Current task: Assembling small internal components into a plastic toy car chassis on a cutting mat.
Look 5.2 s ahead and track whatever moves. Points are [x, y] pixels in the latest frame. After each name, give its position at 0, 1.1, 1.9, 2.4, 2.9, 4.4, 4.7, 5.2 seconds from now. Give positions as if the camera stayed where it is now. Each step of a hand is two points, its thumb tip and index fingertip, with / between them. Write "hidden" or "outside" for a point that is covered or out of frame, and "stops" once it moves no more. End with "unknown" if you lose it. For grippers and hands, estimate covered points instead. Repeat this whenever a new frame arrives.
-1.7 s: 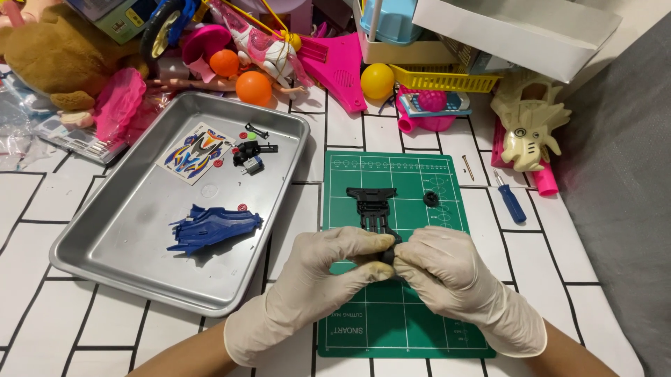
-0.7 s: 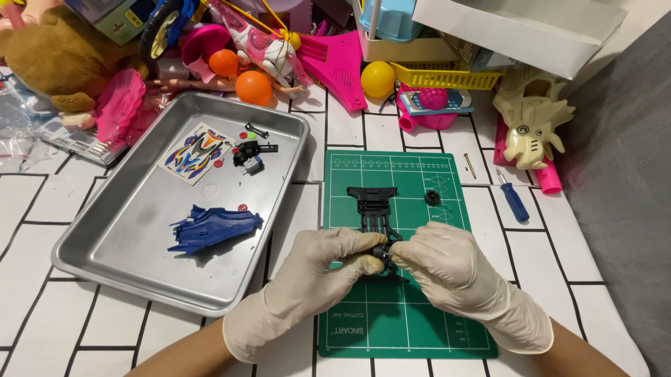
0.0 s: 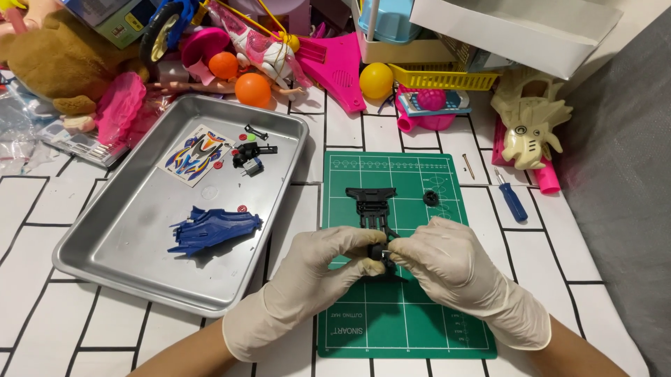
small black wheel: [375, 251] [370, 241] [372, 238] [371, 241] [378, 253] [372, 236] [373, 238] [378, 242]
thin metal axle: [387, 252] [383, 243] [386, 241] [386, 242] hidden [388, 240] [391, 239] [389, 246]
left hand: [381, 272]/[382, 240] [376, 261]/[372, 231] [374, 256]/[372, 224] [374, 258]/[377, 228] [380, 265]/[384, 242] [377, 257]/[376, 223] [378, 258]/[376, 224] [381, 261]/[381, 231]
right hand: [396, 254]/[391, 247] [394, 251]/[393, 236] [405, 241]/[396, 234] [403, 247]/[397, 238] [396, 257]/[393, 249] [397, 249]/[399, 236] [399, 242]/[402, 234] [398, 254]/[397, 246]

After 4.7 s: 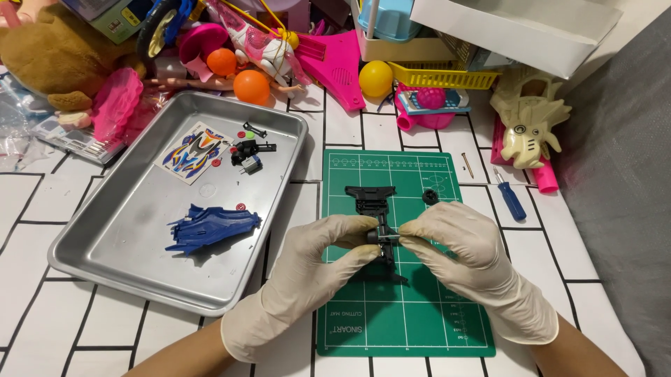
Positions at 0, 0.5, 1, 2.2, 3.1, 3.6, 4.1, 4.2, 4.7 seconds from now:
small black wheel: [372, 236] [377, 240] [377, 240] [448, 203] stops
thin metal axle: [390, 237] [388, 244] [390, 242] hidden [459, 190] stops
left hand: [377, 256]/[376, 222] [380, 260]/[381, 229] [377, 262]/[379, 218] [370, 248]/[364, 242] [232, 143]/[232, 139] [198, 144]/[229, 128] [215, 144]/[223, 142] [217, 141]/[222, 145] [329, 196]/[337, 196]
right hand: [399, 240]/[402, 232] [397, 252]/[397, 244] [400, 251]/[395, 243] [469, 197]/[469, 203] [465, 198]/[469, 161] [473, 175]/[481, 140] [458, 182]/[463, 157] [458, 185]/[458, 161] [378, 208]/[379, 198]

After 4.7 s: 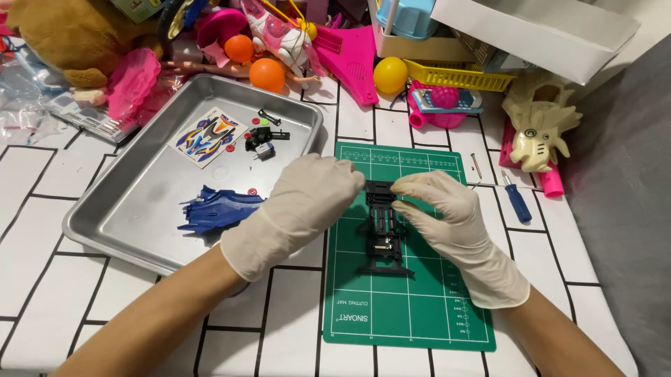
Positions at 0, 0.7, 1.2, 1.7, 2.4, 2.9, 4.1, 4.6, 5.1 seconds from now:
left hand: [341, 187]/[349, 188] [356, 191]/[364, 197] [372, 242]/[373, 212] [372, 242]/[374, 211] [374, 225]/[376, 199] [377, 228]/[376, 200] [376, 228]/[376, 198] [364, 207]/[370, 183] [266, 160]/[277, 126]
right hand: [391, 202]/[393, 191] [387, 191]/[382, 195] [389, 189]/[385, 198] [388, 189]/[383, 200] [391, 194]/[383, 201] [394, 197]/[386, 203] [399, 195]/[391, 199] [405, 193]/[394, 197] [409, 201]/[399, 202]

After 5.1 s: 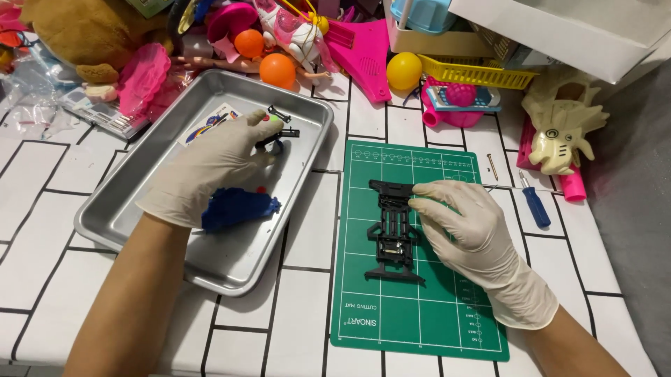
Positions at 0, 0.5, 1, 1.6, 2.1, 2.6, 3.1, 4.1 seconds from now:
blue toy car body shell: [236, 207] [236, 207] [236, 207] [236, 207] [231, 212] [232, 191] stops
small silver motor: [274, 148] [246, 153] [238, 154] stops
black ring tire: hidden [271, 124] [271, 124] [263, 129] [257, 126] stops
left hand: [275, 159]/[287, 124] [249, 158]/[251, 145] [249, 136]/[265, 117] [255, 128]/[265, 117] [251, 203]/[261, 177] [213, 182]/[221, 175] [204, 195]/[225, 166] [367, 254]/[384, 210]
right hand: [422, 205]/[412, 205] [429, 204]/[418, 205] [427, 205]/[417, 206] [429, 205]/[420, 206] [429, 203]/[420, 205] [428, 210]/[421, 201] [428, 208]/[420, 201] [403, 241]/[410, 235]

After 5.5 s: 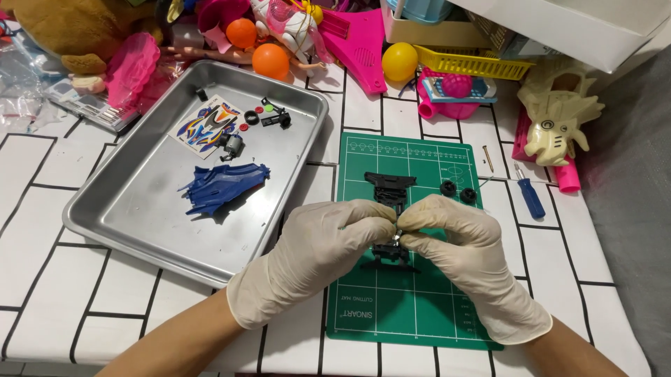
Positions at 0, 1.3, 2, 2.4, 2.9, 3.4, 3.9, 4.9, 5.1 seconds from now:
thin metal drive shaft: [397, 232] [393, 237] hidden hidden hidden hidden [383, 213] [382, 209] hidden
left hand: [381, 226]/[397, 221] [391, 236]/[390, 226] [376, 269]/[380, 206] stops
right hand: [393, 235]/[396, 221] [397, 226]/[394, 221] [389, 233]/[382, 221] [393, 232]/[386, 223] [391, 230]/[389, 227] [388, 232]/[381, 212] [386, 234]/[378, 208] stops

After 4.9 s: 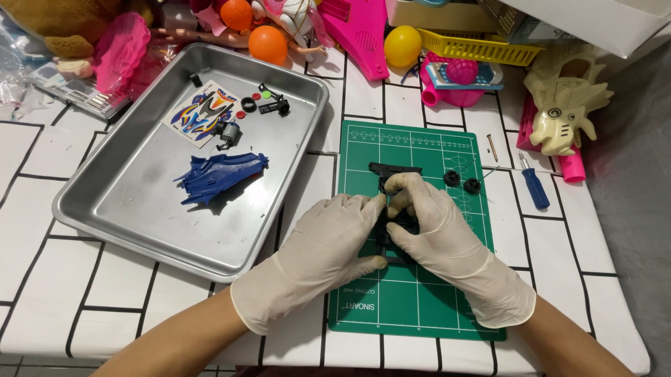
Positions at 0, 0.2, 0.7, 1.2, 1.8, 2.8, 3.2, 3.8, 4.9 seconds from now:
left hand: [378, 261]/[383, 192] [377, 260]/[382, 190] [375, 260]/[382, 189] [378, 260]/[383, 189] [376, 260]/[382, 190] [379, 261]/[381, 194] [380, 264]/[380, 198] [381, 264]/[381, 197] [205, 69]/[211, 58]
right hand: [391, 227]/[385, 190] [393, 227]/[382, 194] [396, 222]/[384, 195] [394, 222]/[384, 194] [394, 226]/[383, 196] [410, 217]/[387, 197] [426, 207]/[405, 192] [425, 212]/[405, 194] [426, 200]/[420, 190]

